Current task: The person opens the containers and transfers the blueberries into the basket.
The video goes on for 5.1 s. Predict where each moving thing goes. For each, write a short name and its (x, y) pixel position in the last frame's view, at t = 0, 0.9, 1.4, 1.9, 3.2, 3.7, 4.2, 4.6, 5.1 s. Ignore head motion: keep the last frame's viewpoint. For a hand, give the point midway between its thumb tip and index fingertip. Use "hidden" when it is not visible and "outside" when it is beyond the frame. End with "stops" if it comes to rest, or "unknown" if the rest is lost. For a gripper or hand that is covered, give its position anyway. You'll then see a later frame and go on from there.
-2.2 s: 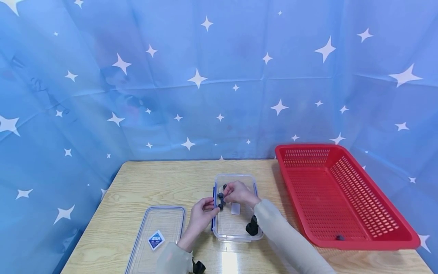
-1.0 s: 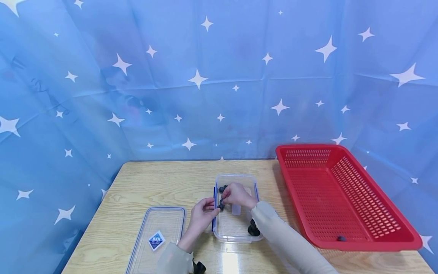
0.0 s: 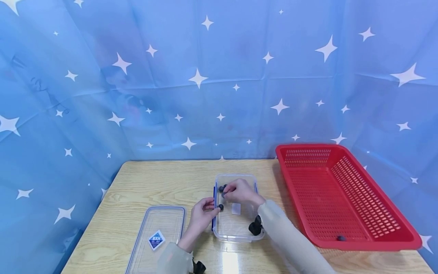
blueberry: (224, 195) (240, 172) (259, 165) (287, 162) (308, 189) stops
right hand: (230, 196) (247, 172) (266, 165) (295, 161) (325, 169) (297, 157) (273, 158) (259, 160) (239, 171)

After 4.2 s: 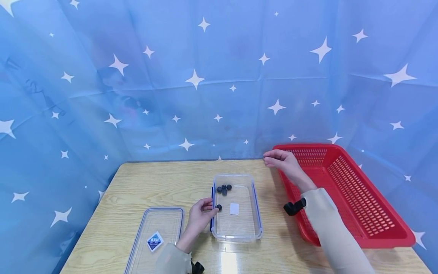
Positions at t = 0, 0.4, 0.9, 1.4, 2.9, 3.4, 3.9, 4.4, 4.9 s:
blueberry: (219, 207) (219, 207) (219, 207) (219, 207) (219, 207) (219, 207) (219, 205) (221, 190) (232, 180)
right hand: (270, 158) (256, 160) (237, 171) (226, 186) (226, 207) (225, 209) (226, 206) (228, 192) (238, 181)

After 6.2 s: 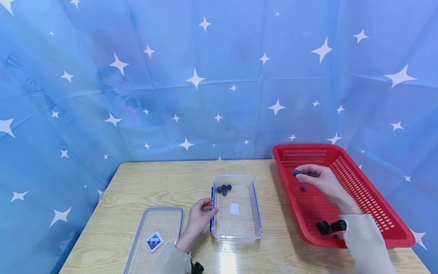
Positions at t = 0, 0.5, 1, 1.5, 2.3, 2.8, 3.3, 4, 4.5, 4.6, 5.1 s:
blueberry: (296, 173) (314, 174) (298, 203) stops
right hand: (303, 174) (322, 176) (328, 173) (308, 168) (276, 163) (253, 169) (238, 177) (231, 184) (231, 188) (231, 188) (231, 192)

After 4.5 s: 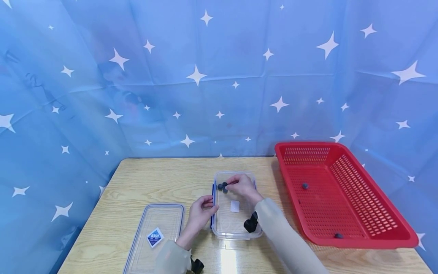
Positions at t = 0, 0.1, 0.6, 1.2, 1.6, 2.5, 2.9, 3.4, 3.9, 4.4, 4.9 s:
blueberry: (225, 190) (225, 190) (225, 190) (223, 190) (223, 190) (223, 178) (230, 170) (243, 162) (264, 159) (292, 159) (314, 164)
right hand: (232, 186) (232, 186) (232, 190) (229, 192) (229, 193) (230, 180) (237, 170) (249, 163) (271, 159) (300, 159) (323, 166)

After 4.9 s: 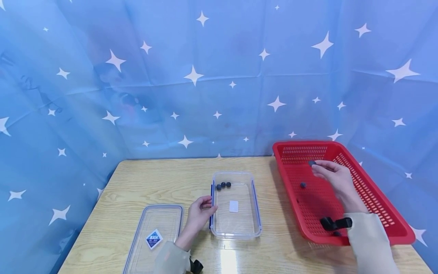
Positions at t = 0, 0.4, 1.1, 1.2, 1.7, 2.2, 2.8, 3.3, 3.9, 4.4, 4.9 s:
blueberry: (311, 163) (303, 180) hidden hidden hidden hidden hidden hidden hidden hidden hidden
right hand: (320, 165) (327, 166) (300, 160) (294, 159) (271, 160) (253, 163) (239, 174) (236, 178) (235, 182) (234, 185) (234, 186)

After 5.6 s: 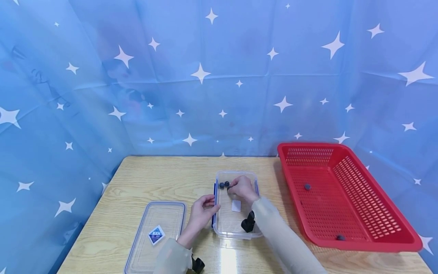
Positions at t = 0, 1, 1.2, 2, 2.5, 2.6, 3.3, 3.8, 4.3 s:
blueberry: (229, 188) (234, 175) (238, 171) (268, 165) (301, 168) (307, 169) (327, 175) (303, 195) hidden
right hand: (234, 191) (240, 175) (244, 171) (274, 164) (306, 168) (313, 170) (335, 176) (337, 176) (327, 170)

